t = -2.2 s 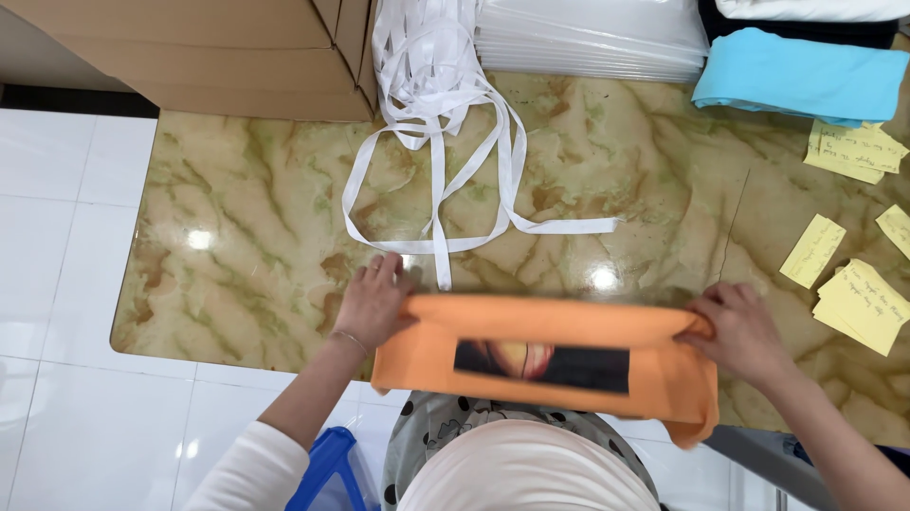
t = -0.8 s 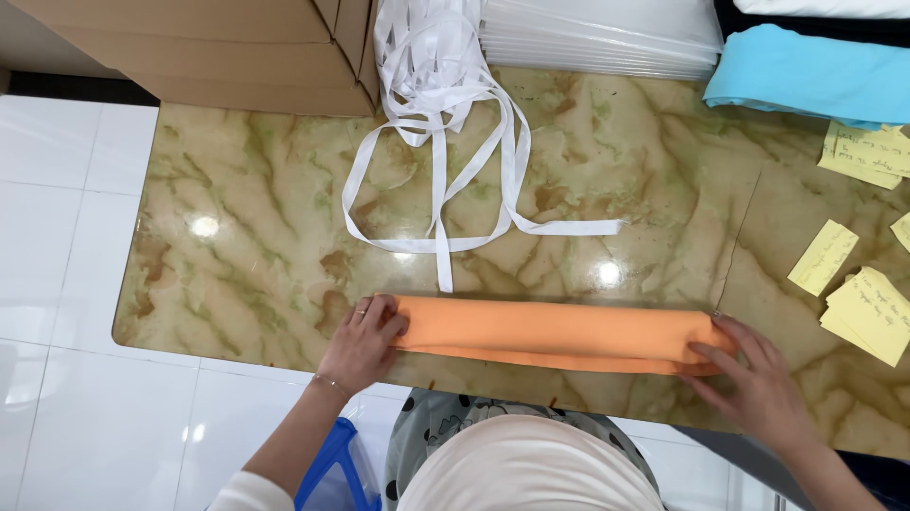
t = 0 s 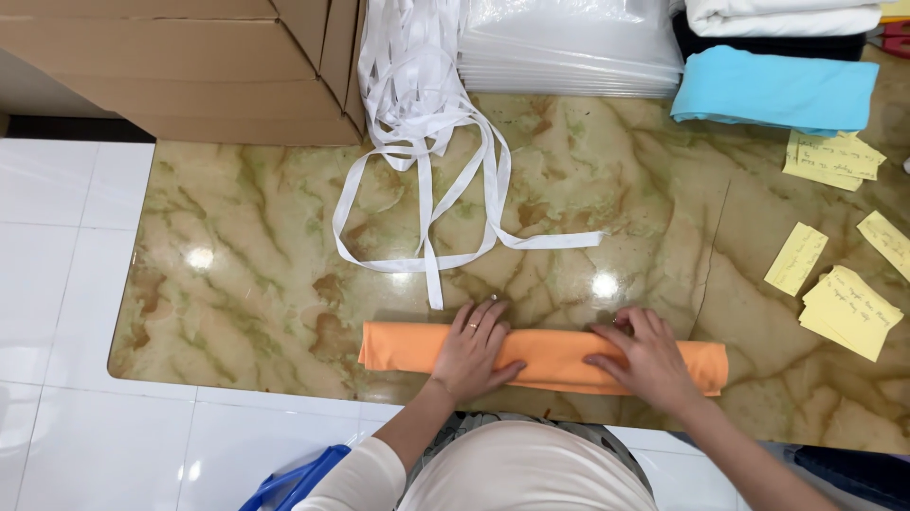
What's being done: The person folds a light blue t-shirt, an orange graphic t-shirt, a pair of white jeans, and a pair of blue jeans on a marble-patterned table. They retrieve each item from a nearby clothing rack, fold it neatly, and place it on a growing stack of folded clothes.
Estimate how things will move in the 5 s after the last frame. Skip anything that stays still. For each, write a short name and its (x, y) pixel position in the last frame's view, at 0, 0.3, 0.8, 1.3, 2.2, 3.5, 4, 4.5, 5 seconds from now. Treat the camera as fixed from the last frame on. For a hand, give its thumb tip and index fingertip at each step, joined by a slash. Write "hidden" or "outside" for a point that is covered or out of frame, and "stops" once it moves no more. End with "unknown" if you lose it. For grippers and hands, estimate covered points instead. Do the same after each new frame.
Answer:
orange graphic t-shirt: (543, 358) (542, 360) (530, 348) (539, 333) (606, 328) (631, 360) (632, 358) (706, 253) (780, 49)
left hand: (525, 362)/(505, 328) (525, 356)/(527, 308) (381, 336)/(363, 317) (385, 331)/(377, 345) (701, 379)/(689, 375) (590, 345)/(566, 316) (592, 346)/(535, 336) (650, 228)/(604, 232) (746, 38)/(678, 60)
right hand: (591, 357)/(593, 326) (517, 350)/(519, 312) (665, 365)/(687, 327) (533, 337)/(533, 314) (619, 355)/(613, 348) (715, 371)/(698, 375) (704, 373)/(696, 404) (798, 274)/(781, 280) (826, 77)/(818, 99)

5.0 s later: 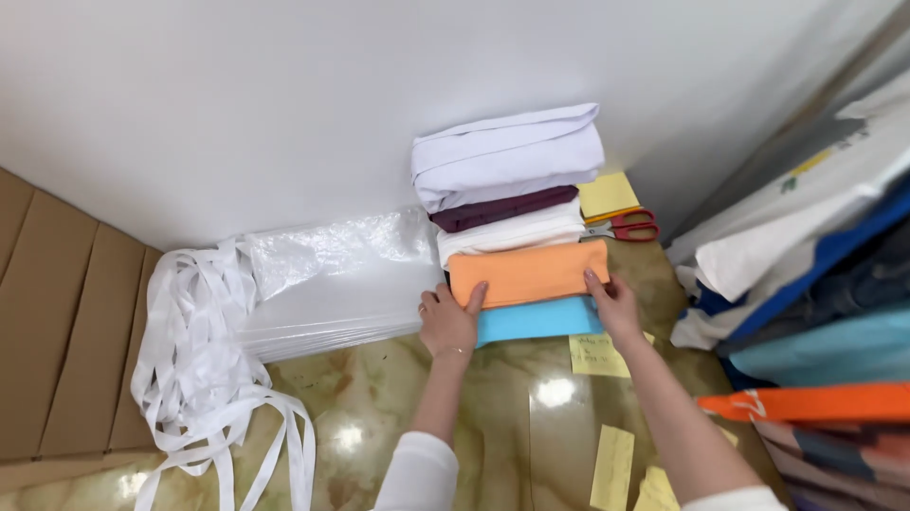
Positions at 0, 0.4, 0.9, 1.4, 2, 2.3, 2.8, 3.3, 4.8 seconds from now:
left hand: (485, 284)/(450, 297) (470, 315)/(442, 317) outside outside outside outside outside outside outside
right hand: (586, 272)/(596, 282) (617, 315)/(642, 301) outside/(600, 510) outside outside outside unknown

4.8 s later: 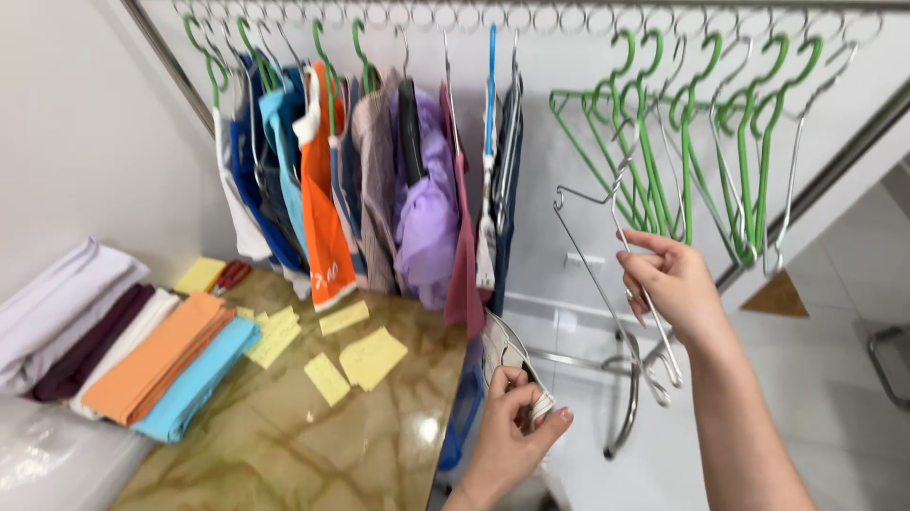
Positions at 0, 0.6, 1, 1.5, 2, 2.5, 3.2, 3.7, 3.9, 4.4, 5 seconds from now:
white jeans: (512, 376) (510, 350) (517, 379) (476, 506) (500, 500) (580, 505) outside outside outside outside outside
silver metal hanger: (620, 270) (579, 157) (572, 177) (572, 177) (572, 177) hidden hidden hidden hidden hidden hidden
left hand: (568, 411)/(532, 428) (539, 335)/(498, 353) (540, 399)/(495, 418) outside outside outside outside outside outside outside outside
right hand: (622, 255)/(618, 233) (574, 148)/(579, 131) (575, 300)/(558, 300) (573, 370)/(550, 370) (582, 381)/(582, 396) (620, 343)/(603, 359) (497, 419)/(501, 420) outside outside outside outside

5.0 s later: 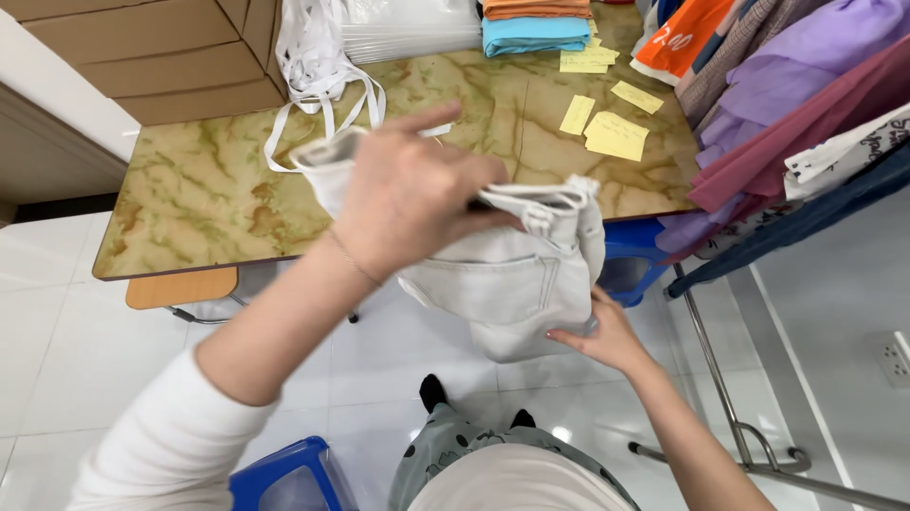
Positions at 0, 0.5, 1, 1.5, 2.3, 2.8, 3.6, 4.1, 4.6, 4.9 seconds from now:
white jeans: (498, 270) (364, 231) (405, 221) (407, 230) (407, 219) stops
left hand: (527, 227)/(490, 192) (222, 124)/(147, 122) (118, 168)/(105, 198) (171, 170)/(160, 182) (299, 180)/(283, 158) (318, 208)/(304, 176) (395, 186)/(383, 159) (393, 190)/(382, 163) (385, 190)/(376, 167) (292, 177)/(290, 156)
right hand: (548, 336)/(563, 290) (540, 319)/(557, 322) (520, 149)/(523, 146) (486, 148)/(501, 140) (376, 171)/(388, 138) (574, 177)/(601, 173) (583, 151)/(598, 134) (508, 150)/(510, 130) (467, 171)/(478, 145) (427, 178)/(435, 153)

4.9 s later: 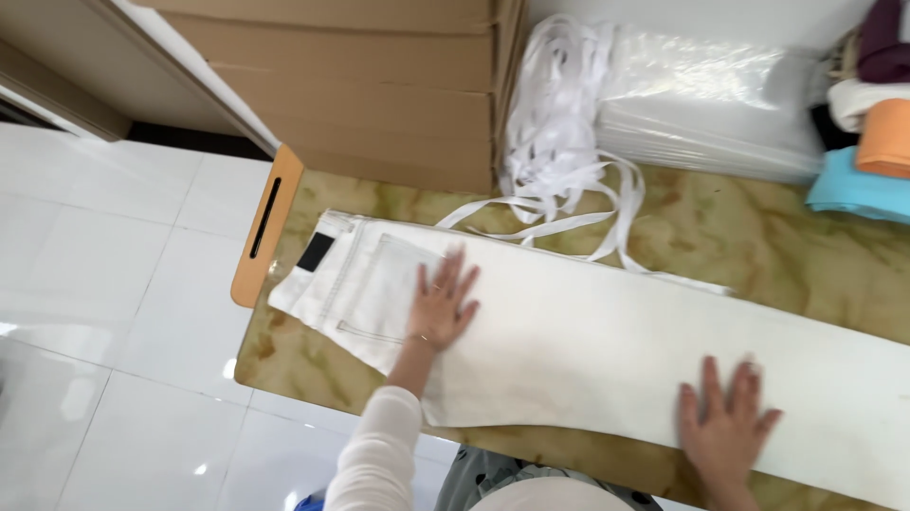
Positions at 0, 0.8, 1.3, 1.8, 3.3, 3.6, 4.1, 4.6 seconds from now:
white jeans: (590, 348) (590, 348) (590, 348) (575, 340) (494, 323) (509, 328) (509, 339) (555, 350)
left hand: (478, 302)/(478, 267) (439, 391)/(446, 352) (315, 330)/(313, 332) (320, 317)/(314, 302) (482, 347)/(452, 315) (511, 346)/(500, 325) (467, 320)/(446, 324) (560, 372)/(529, 355)
right hand: (683, 393)/(708, 360) (595, 378)/(599, 345) (444, 384)/(431, 347) (443, 384)/(428, 347) (453, 259)/(463, 293) (518, 279)/(530, 292) (516, 301)/(535, 291) (572, 322)/(582, 304)

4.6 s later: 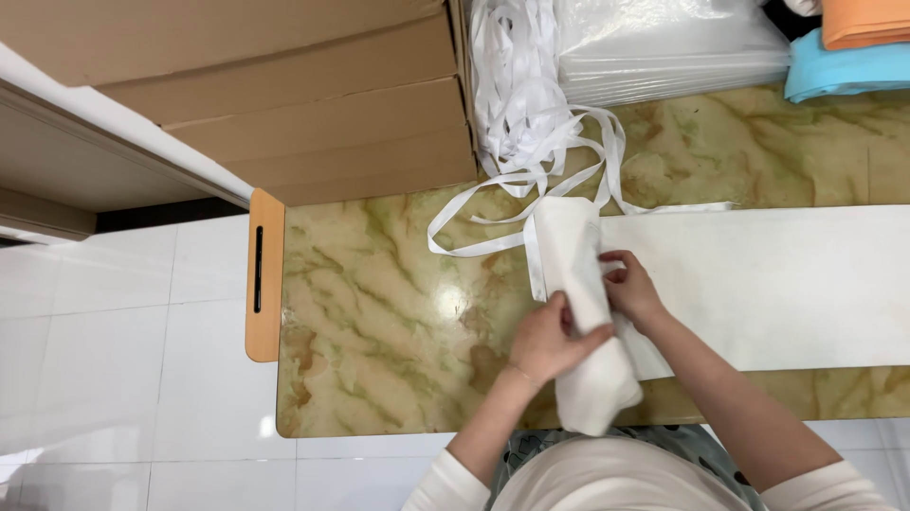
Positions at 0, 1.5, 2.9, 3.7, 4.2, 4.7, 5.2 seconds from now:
white jeans: (583, 312) (668, 308) (716, 307) (752, 304) (799, 293) (836, 320) (843, 320)
left hand: (614, 329)/(574, 323) (765, 323)/(741, 260) (789, 317)/(707, 267) (904, 393)/outside outside outside outside/(893, 275)
right hand: (598, 279)/(602, 259) (708, 314)/(700, 290) (833, 298)/(800, 308) (839, 327)/(823, 311) (903, 328)/(872, 319) outside outside

